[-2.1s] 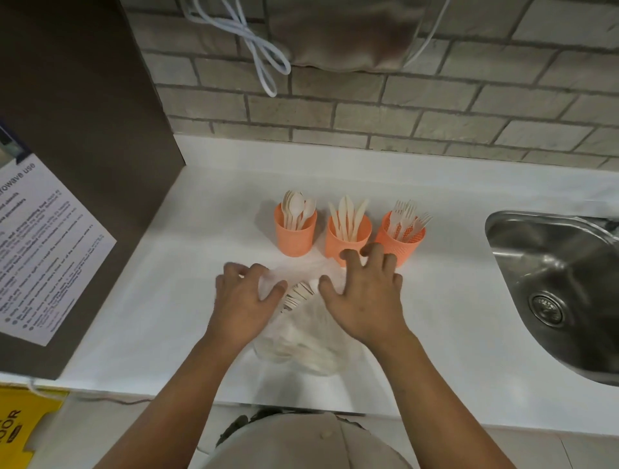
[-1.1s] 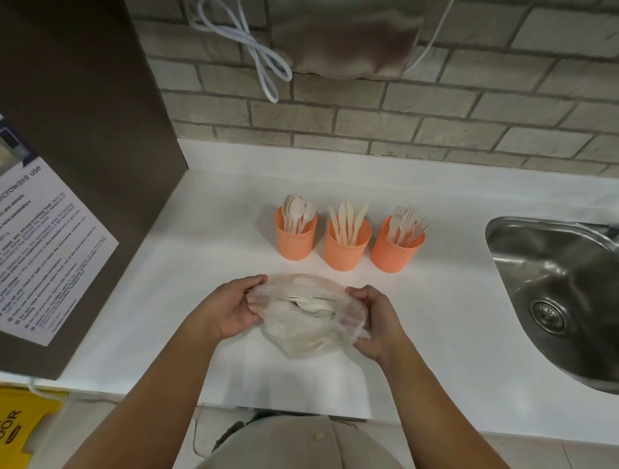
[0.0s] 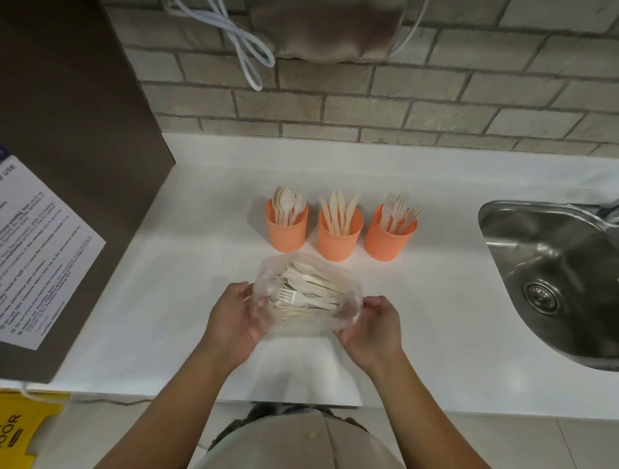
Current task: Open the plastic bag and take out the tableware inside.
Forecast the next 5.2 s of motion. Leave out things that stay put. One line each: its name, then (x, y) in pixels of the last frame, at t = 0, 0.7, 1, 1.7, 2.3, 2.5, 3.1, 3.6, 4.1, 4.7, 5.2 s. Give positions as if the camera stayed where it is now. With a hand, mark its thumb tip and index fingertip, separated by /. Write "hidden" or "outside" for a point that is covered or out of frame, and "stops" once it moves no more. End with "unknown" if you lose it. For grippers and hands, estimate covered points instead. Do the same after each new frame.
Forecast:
clear plastic bag: (306, 296) (303, 297) (298, 305) (298, 305) (293, 303) (292, 304) (290, 303) (287, 316) (291, 313) (292, 306) (290, 308)
left hand: (260, 288)/(267, 286) (273, 244)/(278, 260) (280, 252)/(247, 261) (276, 259)/(256, 257) (263, 290)/(257, 285) (263, 287)/(252, 285) (281, 246)/(289, 244) (280, 254)/(256, 245) (254, 277)/(254, 282) (261, 338)/(261, 321) (244, 294)/(227, 291)
right hand: (357, 302)/(348, 296) (355, 268)/(341, 291) (330, 283)/(338, 286) (335, 289)/(334, 300) (342, 276)/(343, 283) (342, 272)/(333, 275) (319, 247)/(310, 250) (313, 280)/(337, 257) (330, 308)/(333, 307) (316, 346)/(323, 327) (334, 315)/(334, 321)

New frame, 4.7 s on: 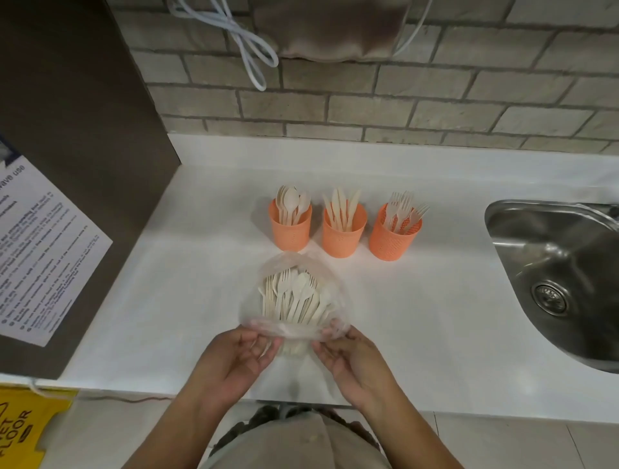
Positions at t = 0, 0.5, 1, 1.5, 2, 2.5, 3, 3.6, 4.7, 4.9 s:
clear plastic bag: (295, 305) (293, 307) (296, 307) (291, 311) (288, 303) (275, 310) (271, 309) (263, 307) stops
bunch of white disposable cutlery: (280, 295) (280, 295) (280, 295) (284, 296) (276, 293) (261, 297) (258, 295) (249, 291) stops
bunch of white disposable cutlery: (309, 301) (309, 301) (309, 301) (305, 294) (302, 290) (293, 295) (285, 296) (278, 292) stops
left hand: (265, 336)/(264, 320) (247, 292)/(230, 290) (255, 273)/(250, 268) (295, 300)/(274, 304) (283, 310)/(279, 308) (268, 306)/(260, 312) (272, 298)/(263, 310) (262, 298)/(250, 302) (256, 300)/(266, 287) (256, 301)/(264, 285)
right hand: (319, 345)/(326, 327) (337, 315)/(337, 321) (337, 298)/(338, 298) (296, 290)/(316, 294) (291, 302)/(312, 274) (279, 305)/(313, 283) (267, 296)/(279, 298) (259, 298)/(264, 291) (259, 299)/(256, 294) (261, 296)/(259, 288)

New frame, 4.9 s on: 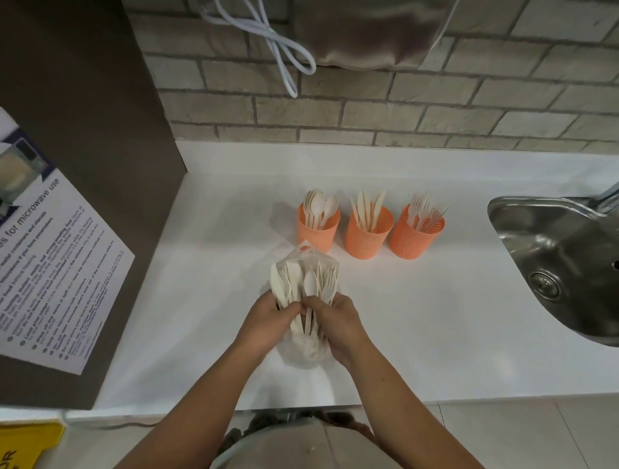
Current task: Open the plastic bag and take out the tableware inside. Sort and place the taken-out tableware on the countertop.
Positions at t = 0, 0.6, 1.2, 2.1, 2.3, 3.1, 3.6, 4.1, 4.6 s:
bunch of white disposable cutlery: (289, 298) (287, 299) (286, 282) (354, 315) (358, 314) (366, 314) (369, 313) stops
bunch of white disposable cutlery: (319, 298) (318, 298) (371, 307) (396, 319) (398, 319) (412, 318) (413, 314) (407, 313) (407, 313)
left hand: (302, 307)/(306, 291) (296, 305)/(295, 292) (291, 271)/(300, 265) (373, 306)/(358, 294) (379, 313)/(364, 294) (376, 317)/(355, 285) (365, 305)/(360, 286) (369, 312)/(363, 294) (398, 301)/(385, 274)
right hand: (305, 302)/(300, 295) (302, 280)/(305, 290) (350, 300)/(362, 311) (385, 306)/(379, 301) (390, 314)/(383, 302) (417, 305)/(415, 302) (424, 297)/(419, 292) (438, 304)/(426, 284) (432, 297)/(427, 280)

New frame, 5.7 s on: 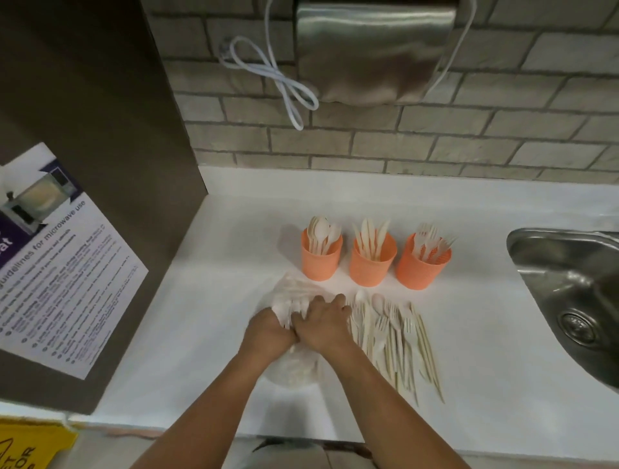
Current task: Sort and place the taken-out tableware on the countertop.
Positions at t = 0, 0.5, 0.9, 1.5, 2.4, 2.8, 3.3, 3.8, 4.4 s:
bunch of white spoons and knives: (284, 314) (277, 317) (278, 314) (231, 284) (238, 298) (231, 282) (237, 280) (234, 273) (258, 252)
bunch of white forks, spoons and knives: hidden (303, 310) (294, 308) (281, 305) (291, 309) (293, 320) (299, 311) (329, 292) (355, 282)
left hand: (293, 336)/(290, 338) (282, 331)/(291, 316) (287, 329)/(289, 309) (255, 282)/(245, 276) (257, 290)/(252, 292) (245, 288)/(231, 286) (252, 284)/(240, 281) (243, 282)/(230, 272) (278, 256)/(263, 251)
right hand: (293, 313)/(313, 313) (319, 309)/(326, 283) (313, 307)/(313, 314) (287, 330)/(304, 292) (297, 330)/(305, 304) (301, 333)/(315, 319) (299, 327)/(307, 316) (319, 311)/(326, 300) (344, 282)/(351, 268)

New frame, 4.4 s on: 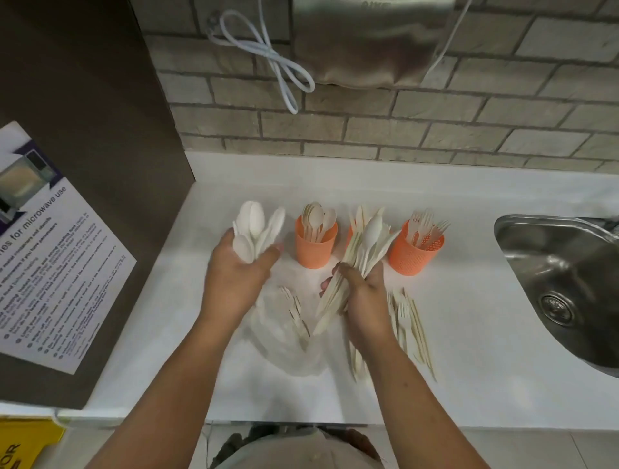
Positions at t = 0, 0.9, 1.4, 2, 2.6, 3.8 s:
clear plastic bag: (288, 324) (288, 324) (288, 324) (288, 324) (288, 324) (276, 330)
bunch of white spoons and knives: (254, 240) (367, 316) (367, 322) (365, 326) (364, 324) (365, 313)
bunch of white forks, spoons and knives: (353, 269) (403, 308) (407, 310) (404, 324) (404, 321) (417, 320)
left hand: (276, 244)/(259, 239) (377, 307)/(352, 282) (360, 313)/(346, 281) (363, 318)/(338, 292) (376, 330)/(356, 295) (266, 318)/(256, 306)
right hand: (342, 268)/(348, 254) (402, 312)/(404, 303) (409, 308)/(412, 297) (427, 314)/(425, 296) (404, 326)/(414, 299) (307, 319)/(303, 309)

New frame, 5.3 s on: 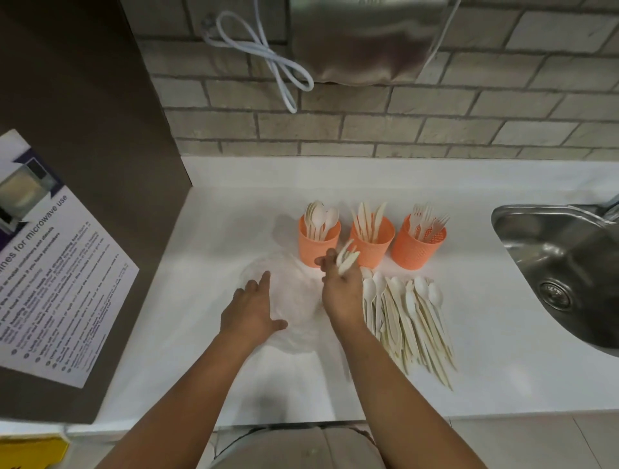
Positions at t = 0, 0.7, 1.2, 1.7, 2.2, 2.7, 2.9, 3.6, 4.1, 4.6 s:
clear plastic bag: (283, 302) (265, 301) stops
small bunch of white cutlery: (343, 266) (347, 294) (357, 300) (375, 298) (385, 300) (376, 316) (366, 323) hidden hidden hidden
left hand: (288, 321)/(265, 269) (338, 284)/(331, 277) (350, 311)/(345, 316) (324, 319)/(329, 316) (330, 316)/(324, 302) (327, 318)/(320, 303) (344, 314)/(320, 295) (376, 316)/(347, 283) (398, 324)/(373, 291) (406, 366)/(368, 309)
right hand: (331, 249)/(322, 262) (343, 286)/(338, 282) (358, 284)/(353, 280) (379, 286)/(371, 284) (385, 277)/(377, 274) (394, 285)/(390, 265) (380, 290)/(369, 258) (402, 311)/(403, 284) (395, 297)/(394, 270) (371, 286)/(366, 271)

